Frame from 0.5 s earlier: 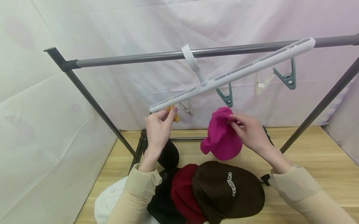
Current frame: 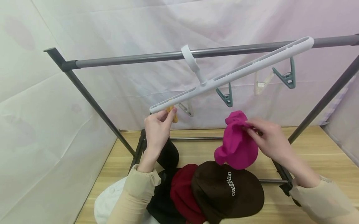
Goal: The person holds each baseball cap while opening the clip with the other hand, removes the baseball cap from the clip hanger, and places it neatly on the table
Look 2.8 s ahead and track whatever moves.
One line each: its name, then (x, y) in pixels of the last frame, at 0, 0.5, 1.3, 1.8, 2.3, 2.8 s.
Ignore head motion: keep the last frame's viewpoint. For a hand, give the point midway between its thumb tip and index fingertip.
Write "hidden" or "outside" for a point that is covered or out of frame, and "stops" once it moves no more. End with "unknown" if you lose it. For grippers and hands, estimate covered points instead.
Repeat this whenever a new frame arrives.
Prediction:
magenta baseball cap: (238, 142) (249, 157) (258, 178) (249, 187) (245, 190) (238, 189)
right hand: (247, 129) (257, 141) (264, 168) (249, 178) (240, 176) (232, 175)

